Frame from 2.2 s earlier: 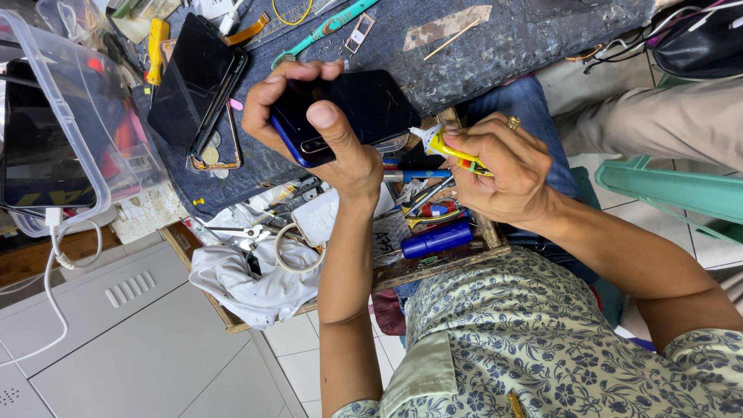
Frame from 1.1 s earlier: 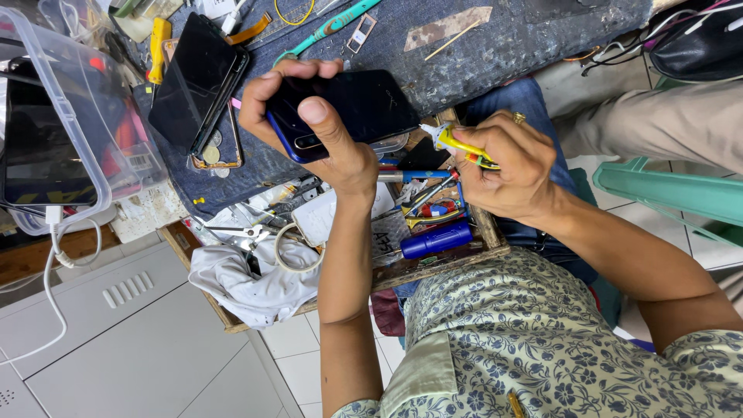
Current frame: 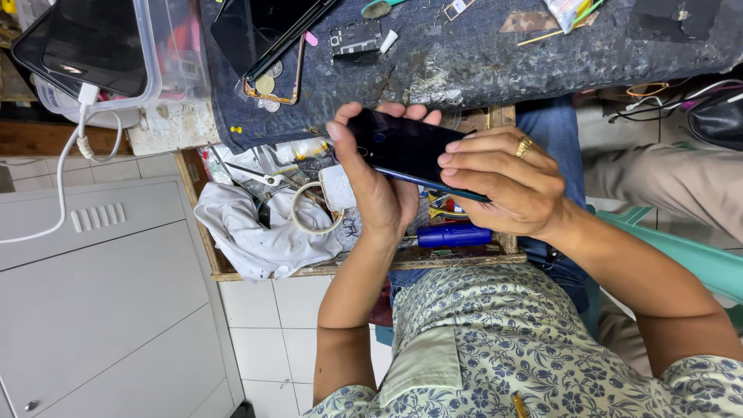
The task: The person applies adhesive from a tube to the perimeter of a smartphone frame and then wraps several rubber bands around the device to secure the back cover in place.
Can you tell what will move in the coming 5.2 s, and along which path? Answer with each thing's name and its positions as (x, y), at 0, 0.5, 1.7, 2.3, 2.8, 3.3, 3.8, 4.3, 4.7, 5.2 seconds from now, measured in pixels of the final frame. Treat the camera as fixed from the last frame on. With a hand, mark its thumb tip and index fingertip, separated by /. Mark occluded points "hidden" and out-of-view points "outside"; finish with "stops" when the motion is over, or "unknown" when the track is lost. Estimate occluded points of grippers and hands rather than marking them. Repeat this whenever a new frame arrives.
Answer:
blue Vivo smartphone: (416, 153) (429, 239) (265, 233) (259, 260) (315, 232) (336, 245) (346, 235) (335, 241) (378, 215) (395, 207)
stained white cloth: (258, 235) (258, 235) (258, 235) (231, 222) (232, 227) (261, 207) (245, 226) (270, 223) stops
left hand: (328, 132)/(361, 105) (427, 243)/(443, 183) (270, 229)/(245, 223) (266, 251)/(243, 243) (328, 228)/(304, 210) (351, 238)/(331, 214) (365, 227)/(343, 220) (351, 237)/(331, 215) (376, 208)/(380, 172) (416, 213)/(409, 171)
right hand: (446, 179)/(448, 173) (459, 230)/(451, 218) (392, 206)/(384, 192) (312, 236)/(310, 229) (324, 225)/(319, 198) (340, 148)/(342, 144) (338, 194)/(337, 188) unknown

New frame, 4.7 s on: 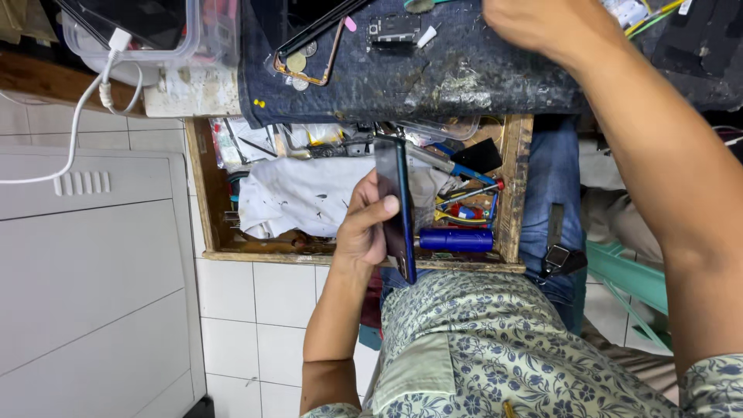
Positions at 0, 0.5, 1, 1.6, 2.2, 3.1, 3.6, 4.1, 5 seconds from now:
blue Vivo smartphone: (395, 209) (417, 201) (452, 194) (427, 137) (470, 248) (454, 259) (460, 205) (441, 200) (434, 210)
yellow rubber band: hidden (497, 128) (454, 183) (445, 172) (486, 219) (476, 261) (465, 186) (437, 185) (439, 179)
left hand: (396, 201)/(401, 167) (439, 209)/(435, 168) (445, 229)/(438, 179) (424, 180)/(408, 101) (446, 269)/(486, 194) (422, 285)/(478, 204) (462, 213)/(450, 146) (457, 199)/(436, 168) (445, 199)/(440, 162)

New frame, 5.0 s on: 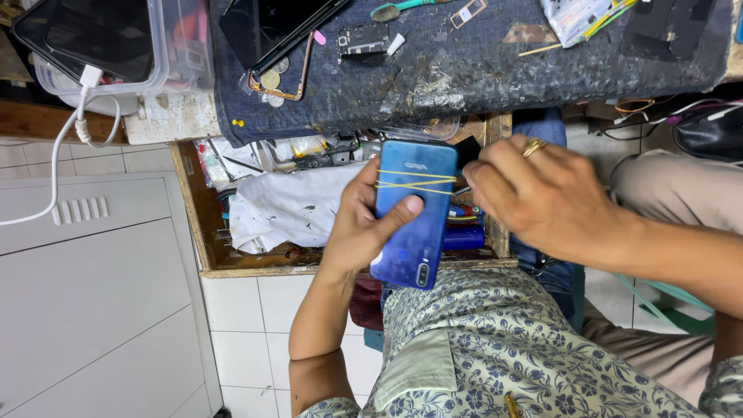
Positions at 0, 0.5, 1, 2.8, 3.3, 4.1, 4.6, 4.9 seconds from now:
blue Vivo smartphone: (413, 214) (421, 215) (420, 211) (323, 221) (295, 225) (318, 174) (439, 172) (455, 177)
yellow rubber band: (416, 182) (417, 192) (419, 187) (307, 196) (281, 206) (288, 159) (396, 161) (408, 168)
left hand: (423, 202)/(415, 165) (439, 208)/(426, 171) (425, 201)/(420, 159) (334, 238)/(323, 190) (306, 246)/(301, 193) (329, 194)/(317, 164) (434, 184)/(388, 144) (460, 183)/(405, 140)
right hand: (473, 191)/(478, 174) (476, 206)/(468, 183) (471, 197)/(467, 181) outside unknown

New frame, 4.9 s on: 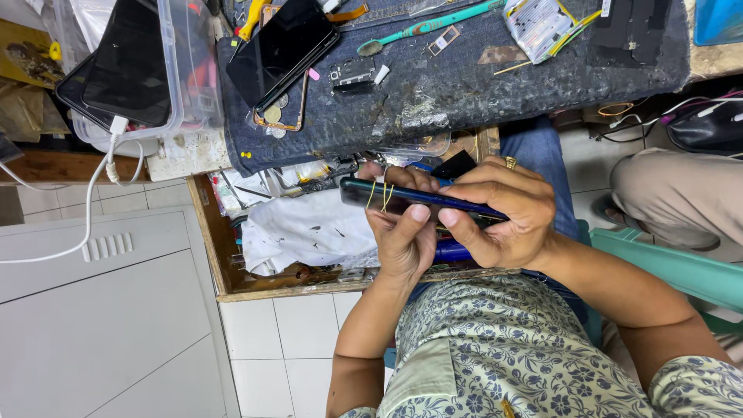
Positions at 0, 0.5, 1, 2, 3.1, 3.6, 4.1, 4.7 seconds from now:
blue Vivo smartphone: (424, 201) (435, 212) (427, 208) (446, 198) (419, 171) (409, 153) (448, 250) (425, 191)
yellow rubber band: (380, 195) hidden hidden hidden (372, 200) (367, 188) (370, 185) (375, 182)
blue rubber band: hidden hidden (537, 151) hidden (435, 195) (426, 167) (462, 248) (450, 203)
left hand: (428, 206)/(378, 169) (438, 226)/(433, 205) (422, 211)/(413, 199) (438, 230)/(458, 181) (426, 215)/(399, 131) (422, 200)/(383, 128) (430, 279)/(447, 204) (418, 263)/(302, 176)
right hand: (444, 210)/(446, 189) (457, 220)/(457, 201) (537, 161)/(526, 120) (460, 219)/(460, 203) (475, 247)/(454, 240) (482, 206)/(486, 174) (493, 223)/(496, 217) (452, 217)/(459, 187)

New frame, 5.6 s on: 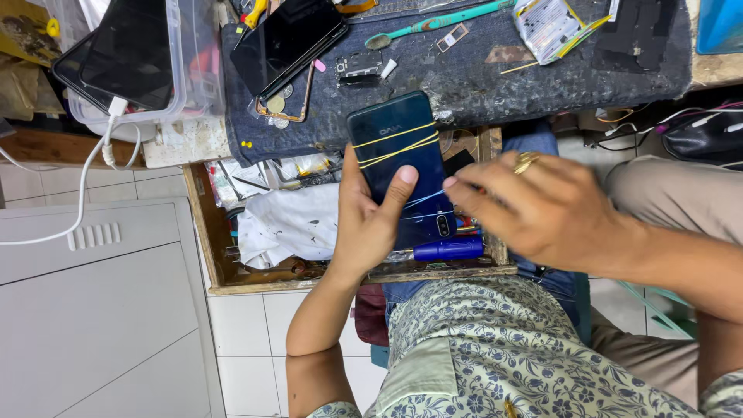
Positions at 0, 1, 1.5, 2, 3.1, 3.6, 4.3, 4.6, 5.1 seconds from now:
blue Vivo smartphone: (402, 171) (412, 196) (399, 191) (411, 195) (442, 205) (450, 206) (445, 185) (440, 209) (437, 201)
yellow rubber band: (396, 144) (413, 159) (391, 160) (407, 170) (444, 177) (452, 177) (448, 160) (447, 181) (445, 170)
blue rubber band: (425, 207) (412, 229) (415, 229) hidden (434, 235) (440, 233) (437, 216) (434, 232) (425, 221)
left hand: (412, 168)/(393, 132) (407, 178)/(416, 146) (411, 199)/(399, 149) (432, 212)/(391, 152) outside outside (467, 240)/(441, 157) (446, 257)/(459, 168) (455, 245)/(447, 165)
right hand: (479, 204)/(455, 182) (452, 214)/(459, 209) (444, 220)/(441, 202) (425, 220)/(438, 204) (453, 223)/(445, 208) (461, 223)/(455, 207) (471, 209)/(461, 195) (467, 200)/(454, 166) (491, 202)/(462, 200)

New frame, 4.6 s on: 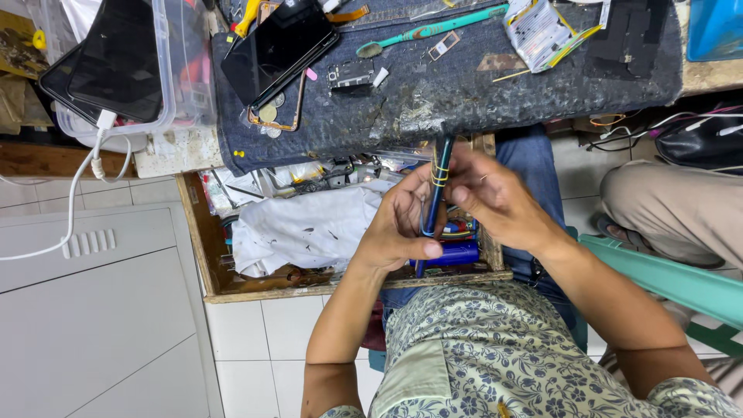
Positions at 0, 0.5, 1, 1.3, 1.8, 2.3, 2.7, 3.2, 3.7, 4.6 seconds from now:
blue Vivo smartphone: (433, 203) (430, 196) (446, 199) (428, 165) (409, 171) (376, 107) (382, 102) (480, 256) (457, 212) (426, 205)
yellow rubber band: (440, 175) (437, 164) (472, 197) (452, 155) (435, 160) (392, 90) (399, 83) (508, 256) (481, 211) (426, 177)
blue rubber band: (427, 226) (418, 216) (403, 198) (393, 186) (367, 163) (341, 141) (350, 142) (421, 261) (416, 228) (427, 239)
blue rubber band: hidden (467, 198) (453, 213) (446, 190) (475, 232) (416, 169) (411, 120) (468, 247) (448, 221) (422, 211)
left hand: (439, 251)/(451, 162) (448, 239)/(440, 160) (422, 212)/(450, 169) (407, 211)/(400, 130) (390, 214)/(389, 141) (376, 166)/(341, 88) (384, 163)/(352, 94) (433, 298)/(455, 210) (442, 267)/(446, 173) (421, 207)/(445, 184)
right hand: (460, 193)/(447, 160) (483, 195)/(455, 194) (459, 233)/(431, 158) (469, 241)/(444, 217) (472, 211)/(432, 246) (500, 259)/(486, 252) (490, 195)/(489, 123) (482, 235)/(450, 205) (492, 158)/(468, 135) (471, 208)/(454, 192)

